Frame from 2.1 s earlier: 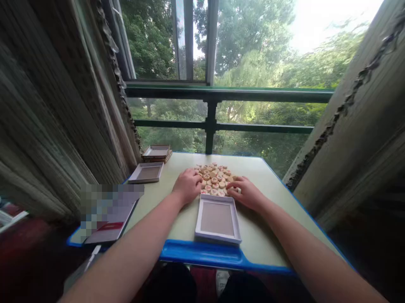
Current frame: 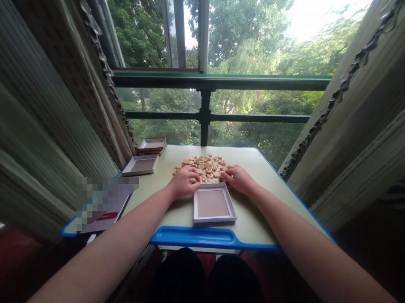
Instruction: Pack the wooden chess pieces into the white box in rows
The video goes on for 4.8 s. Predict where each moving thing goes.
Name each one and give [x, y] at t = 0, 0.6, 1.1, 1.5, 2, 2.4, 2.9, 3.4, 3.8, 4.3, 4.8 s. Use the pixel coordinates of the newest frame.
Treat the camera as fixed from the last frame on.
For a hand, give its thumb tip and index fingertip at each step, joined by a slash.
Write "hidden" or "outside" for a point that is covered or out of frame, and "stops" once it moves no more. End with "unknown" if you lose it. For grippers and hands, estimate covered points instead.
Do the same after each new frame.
left hand: [200, 182]/[199, 185] [199, 174]/[196, 181] [193, 171]/[197, 172] [193, 174]/[199, 178] [193, 173]/[199, 176] [193, 172]/[199, 174] [194, 171]/[198, 173] [200, 173]/[199, 171] [197, 166]/[198, 170] [192, 169]/[196, 169] [189, 167]/[191, 162]
right hand: [221, 172]/[225, 183] [220, 171]/[222, 179] [221, 176]/[219, 178] [219, 173]/[217, 177] [218, 174]/[216, 179] [220, 174]/[216, 169] [219, 174]/[216, 177] [217, 174]/[214, 175] [218, 172]/[216, 176] [218, 173]/[216, 177] [220, 172]/[219, 176]

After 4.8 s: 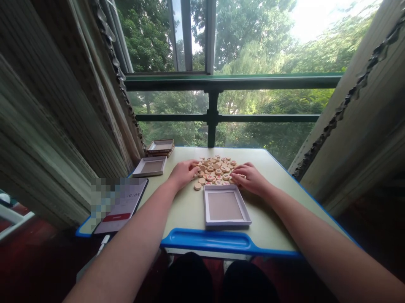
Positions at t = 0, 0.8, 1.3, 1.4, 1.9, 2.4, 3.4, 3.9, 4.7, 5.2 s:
left hand: [198, 169]/[199, 164] [200, 175]/[202, 174] [197, 174]/[204, 172] [195, 173]/[204, 171] [201, 172]/[205, 171] [201, 173]/[204, 172] [201, 173]/[201, 180] [208, 172]/[210, 172] [203, 181]/[205, 177] [204, 179]/[205, 178]
right hand: [231, 174]/[229, 178] [230, 175]/[230, 181] [232, 173]/[231, 177] [232, 173]/[232, 178] [233, 173]/[232, 177] [233, 173]/[232, 176] [229, 187]/[228, 187] [230, 174]/[225, 175] [221, 171]/[217, 172] [231, 172]/[227, 171]

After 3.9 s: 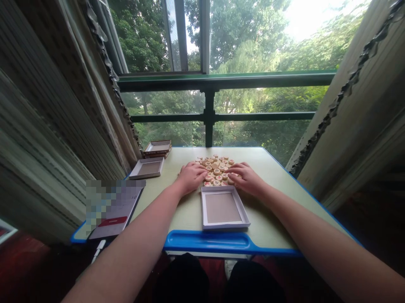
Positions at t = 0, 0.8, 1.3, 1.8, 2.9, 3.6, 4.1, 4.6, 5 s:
left hand: [206, 171]/[209, 171] [201, 180]/[203, 176] [202, 178]/[203, 178] [204, 178]/[203, 177] [196, 187]/[194, 187] [195, 183]/[198, 182] [196, 177]/[200, 174] [208, 173]/[210, 170] [207, 170]/[207, 173]
right hand: [228, 173]/[223, 174] [219, 170]/[216, 171] [229, 170]/[226, 170] [232, 173]/[222, 172] [222, 173]/[224, 173] [231, 167]/[224, 167] [226, 168]/[226, 168] [225, 170]/[224, 170] [226, 170]/[223, 170]

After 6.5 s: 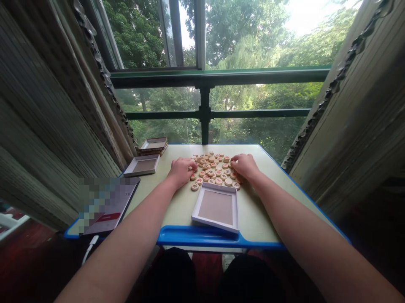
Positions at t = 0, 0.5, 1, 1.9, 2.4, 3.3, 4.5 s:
left hand: [194, 169]/[196, 170] [205, 168]/[208, 166] [207, 169]/[209, 171] [209, 172]/[210, 174] [208, 172]/[211, 174] [209, 173]/[211, 173] [205, 169]/[205, 169]
right hand: [233, 162]/[231, 161] [230, 167]/[229, 166] [233, 165]/[227, 161] [232, 163]/[229, 163] [225, 162]/[222, 162] [214, 169]/[211, 169] [209, 170]/[208, 170]

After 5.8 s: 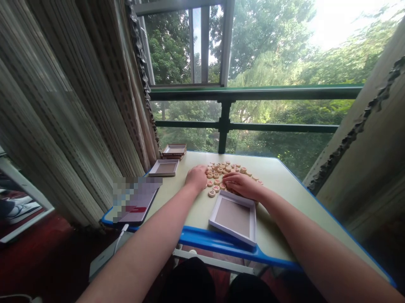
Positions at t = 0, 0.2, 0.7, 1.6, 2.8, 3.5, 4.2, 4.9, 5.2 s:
left hand: [204, 173]/[209, 171] [204, 173]/[209, 172] [210, 169]/[210, 170] [214, 169]/[219, 166] [193, 173]/[198, 165] [197, 171]/[197, 170] [196, 169]/[196, 170] [200, 178]/[196, 179] [198, 175]/[196, 173]
right hand: [226, 183]/[221, 184] [227, 182]/[221, 183] [231, 178]/[226, 179] [223, 176]/[221, 174] [220, 181]/[218, 180] [228, 174]/[232, 183] [232, 172]/[238, 183] stops

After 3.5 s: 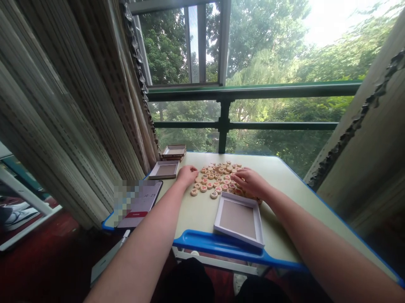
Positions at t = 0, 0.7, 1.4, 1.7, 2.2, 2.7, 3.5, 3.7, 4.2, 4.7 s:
left hand: [198, 172]/[197, 171] [196, 170]/[197, 171] [201, 179]/[197, 180] [199, 176]/[197, 174] [197, 176]/[199, 174] [196, 171]/[202, 169] [209, 165]/[208, 170] [202, 170]/[206, 166] [200, 166]/[200, 166] [199, 167]/[198, 167]
right hand: [230, 175]/[234, 184] [234, 172]/[240, 183] [232, 174]/[241, 185] [233, 174]/[241, 185] [234, 174]/[241, 185] [241, 173]/[242, 168] [248, 166]/[248, 172] [248, 166]/[248, 172] [246, 166]/[247, 170] [223, 194]/[220, 197]

